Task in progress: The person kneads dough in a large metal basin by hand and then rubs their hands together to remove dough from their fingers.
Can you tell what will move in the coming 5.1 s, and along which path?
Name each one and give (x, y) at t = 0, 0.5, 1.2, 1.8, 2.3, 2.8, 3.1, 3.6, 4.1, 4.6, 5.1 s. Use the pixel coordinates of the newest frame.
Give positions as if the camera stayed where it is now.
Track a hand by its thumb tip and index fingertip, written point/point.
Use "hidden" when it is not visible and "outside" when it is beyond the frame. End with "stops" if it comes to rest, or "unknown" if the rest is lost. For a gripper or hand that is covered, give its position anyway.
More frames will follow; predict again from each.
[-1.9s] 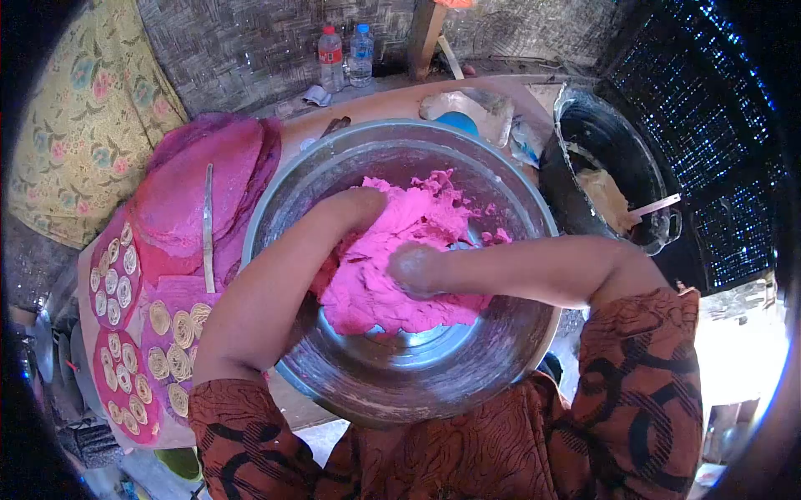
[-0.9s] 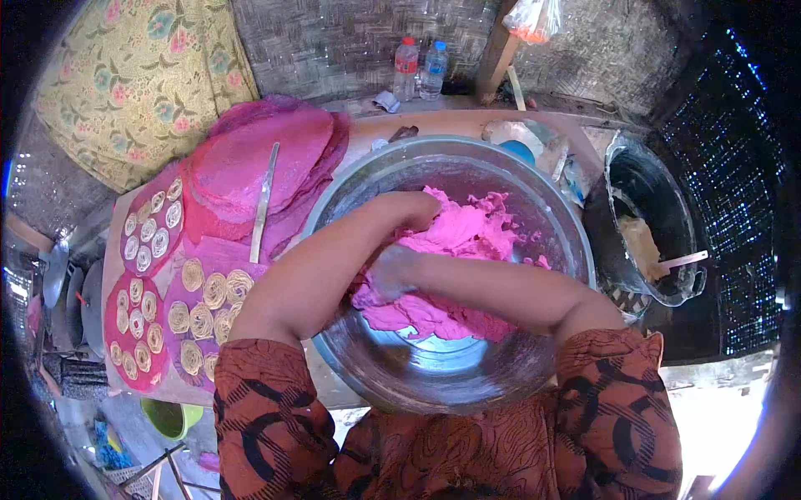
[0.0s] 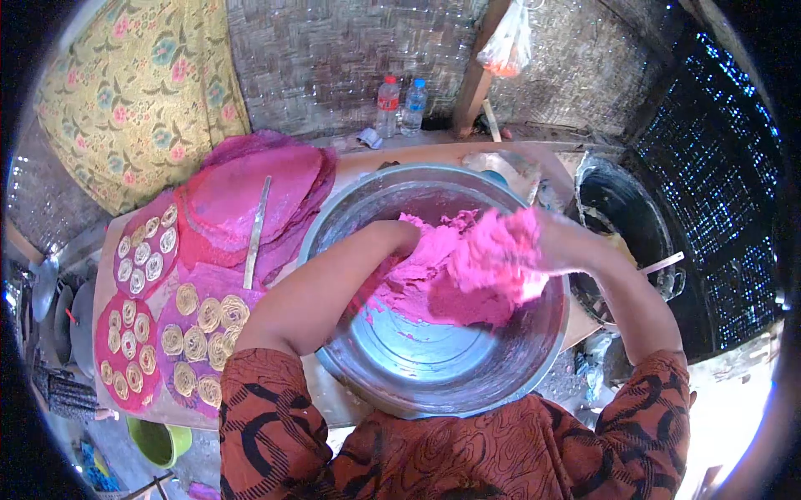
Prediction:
pink dough: (457, 269) (441, 272) (423, 278) (444, 271) (439, 275) (449, 274) (441, 277) (429, 292) (425, 273) (415, 274) (415, 285)
left hand: (407, 261)/(410, 254) (401, 257)/(406, 250) (417, 211)/(421, 199) (435, 296)/(434, 255) (436, 241)/(440, 227) (430, 267)/(420, 247) (424, 263)/(408, 253) (429, 246)/(434, 242) (431, 212)/(428, 227) (430, 183)/(432, 181) (451, 206)/(454, 199)
right hand: (496, 255)/(507, 248) (493, 333)/(502, 321) (394, 251)/(407, 249) (479, 282)/(487, 278) (457, 270)/(465, 265) (494, 298)/(502, 290) (470, 292)/(485, 293) (433, 304)/(421, 318) (489, 317)/(490, 311) (426, 265)/(440, 259) (343, 279)/(340, 274)

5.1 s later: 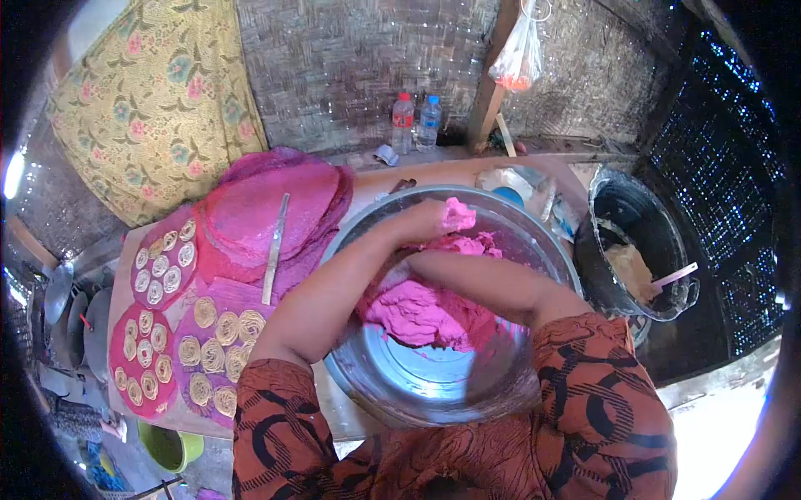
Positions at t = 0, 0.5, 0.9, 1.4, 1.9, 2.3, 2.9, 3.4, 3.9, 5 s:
pink dough: (432, 302) (462, 295) (449, 292) (461, 294) (450, 295) (452, 296) (449, 297) (469, 299) (446, 291) (442, 305)
left hand: (467, 225)/(470, 217) (463, 228)/(468, 224) (457, 216)/(464, 208) (453, 267)/(443, 260) (444, 274)/(426, 262) (451, 270)/(438, 255) (432, 238)/(436, 222) (443, 270)/(440, 265) (447, 239)/(450, 219) (424, 247)/(425, 228)
right hand: (361, 297)/(357, 292) (519, 343)/(515, 329) (430, 261)/(438, 256) (464, 357)/(480, 349) (470, 289)/(476, 291) (469, 274)/(475, 276) (426, 286)/(434, 280) (478, 373)/(485, 359) (470, 235)/(463, 244) (441, 241)/(445, 246)

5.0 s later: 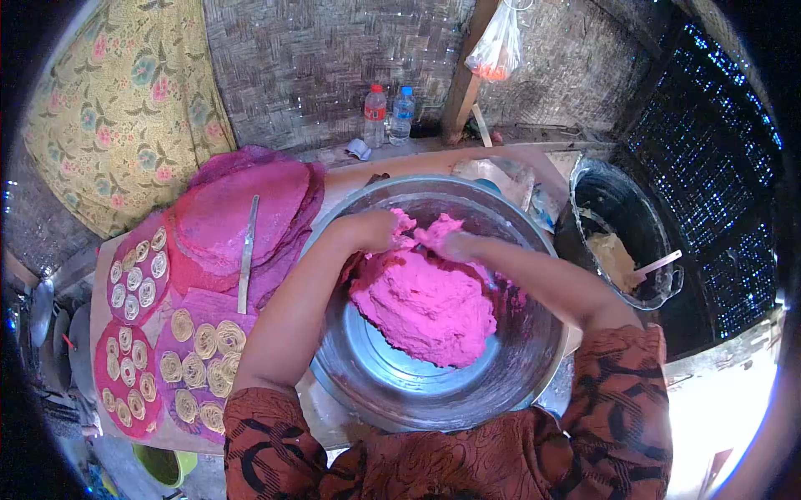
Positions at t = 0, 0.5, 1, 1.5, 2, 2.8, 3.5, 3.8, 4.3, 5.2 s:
pink dough: (423, 305) (428, 301) (426, 307) (427, 303) (422, 305) (429, 317) (436, 308) (428, 308) (434, 307) (445, 303)
left hand: (402, 246)/(402, 226) (402, 246)/(402, 230) (409, 244)/(412, 223) (404, 247)/(399, 232) (415, 239)/(417, 215) (422, 214)/(430, 191) (428, 222)/(434, 203) (432, 231)/(437, 211) (444, 251)/(437, 233) (453, 292)/(441, 274)
right hand: (419, 239)/(423, 243) (461, 270)/(455, 261) (446, 227)/(454, 250) (465, 262)/(476, 262) (429, 251)/(431, 254) (403, 343)/(394, 332) (412, 248)/(419, 261) (352, 341)/(380, 335) (473, 301)/(467, 287) (480, 347)/(475, 341)

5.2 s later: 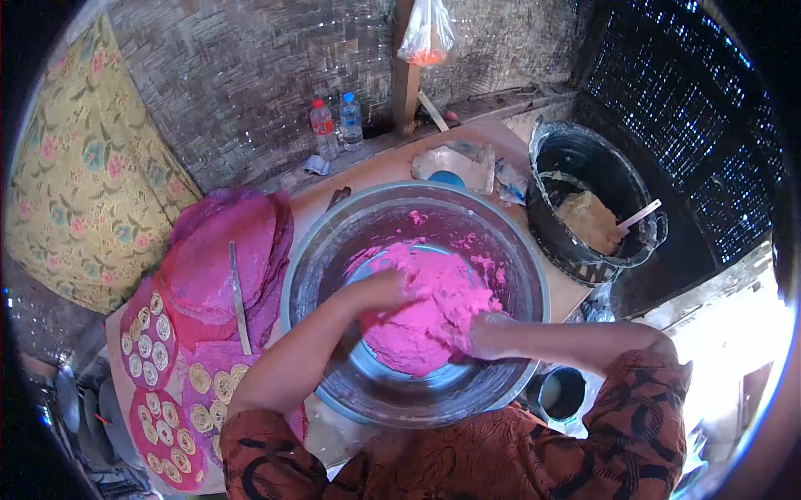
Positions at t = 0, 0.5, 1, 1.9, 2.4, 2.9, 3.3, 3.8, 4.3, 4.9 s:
pink dough: (423, 307) (440, 299) (448, 313) (428, 317) (436, 323) (415, 340) (402, 338) (404, 339) (400, 338) (392, 349)
left hand: (427, 297)/(414, 280) (457, 310)/(458, 287) (458, 356)/(464, 317) (424, 278)/(420, 264) (447, 346)/(443, 320) (416, 355)/(394, 336) (386, 277)/(376, 270) (377, 280)/(369, 275) (380, 255)/(373, 250) (376, 271)/(371, 270)
right hand: (465, 342)/(459, 336) (497, 221)/(472, 227) (491, 223)/(466, 232) (499, 224)/(465, 239) (473, 244)/(445, 265) (434, 264)/(425, 273) (392, 292)/(387, 286) (440, 401)/(426, 386) (348, 316)/(352, 301) (445, 287)/(447, 274)

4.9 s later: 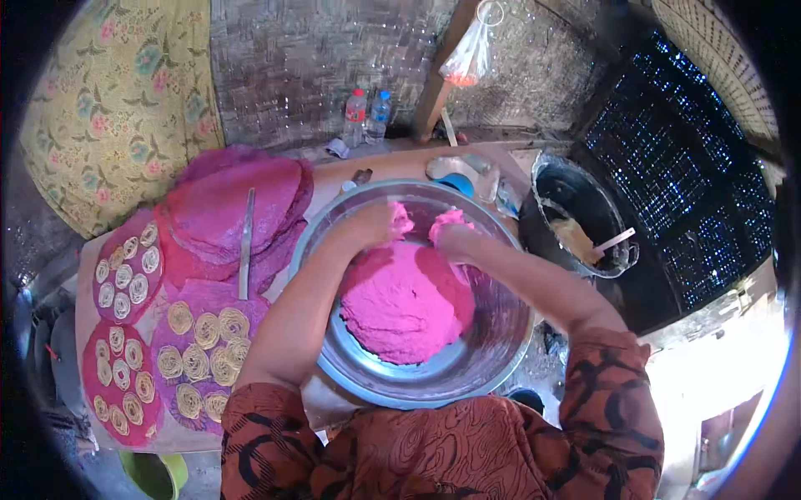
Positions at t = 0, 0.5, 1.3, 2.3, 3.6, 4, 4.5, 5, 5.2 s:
left hand: (410, 225)/(401, 226) (407, 233)/(395, 233) (415, 231)/(406, 233) (409, 204)/(405, 207) (412, 204)/(411, 200) (410, 220)/(404, 223) (411, 207)/(410, 205) (409, 218)/(406, 214) (407, 215)/(401, 219)
right hand: (452, 262)/(454, 253) (476, 273)/(475, 270) (446, 258)/(444, 254) (409, 281)/(396, 287) (350, 241)/(341, 238) (419, 351)/(423, 342) (377, 268)/(370, 258) (418, 322)/(437, 318) (402, 275)/(413, 291)

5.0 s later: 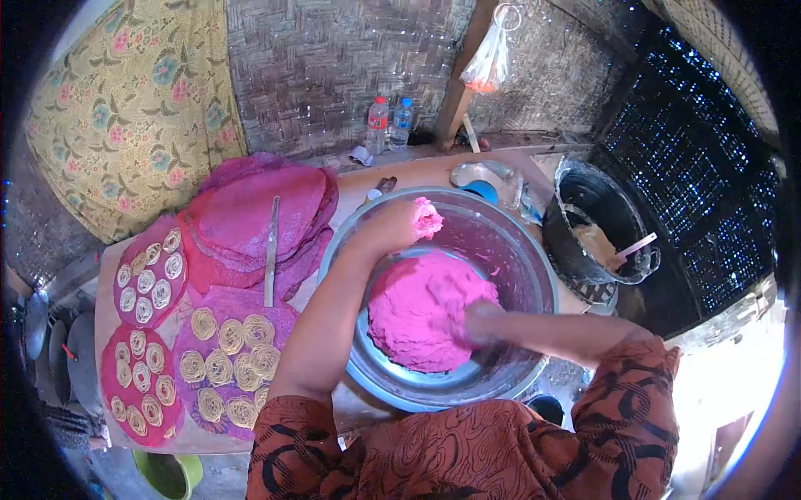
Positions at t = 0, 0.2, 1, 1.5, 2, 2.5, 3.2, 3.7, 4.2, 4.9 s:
pink dough: (429, 311) (432, 314) (431, 315) (452, 308) (463, 311) (474, 308) (484, 297) (453, 307) (447, 303) (434, 311)
left hand: (436, 228)/(433, 224) (435, 225)/(427, 228) (404, 183)/(406, 180) (445, 371)/(436, 333) (491, 286)/(491, 265) (477, 292)/(474, 270) (474, 336)/(469, 330) (519, 304)/(518, 304) (410, 345)/(405, 337) (457, 259)/(451, 243)
right hand: (444, 330)/(462, 326) (428, 284)/(439, 299) (386, 289)/(396, 282) (566, 219)/(527, 233) (537, 255)/(521, 242) (539, 251)/(517, 245) (562, 240)/(538, 237) (551, 242)/(523, 244) (554, 251)/(531, 256) (457, 281)/(451, 275)

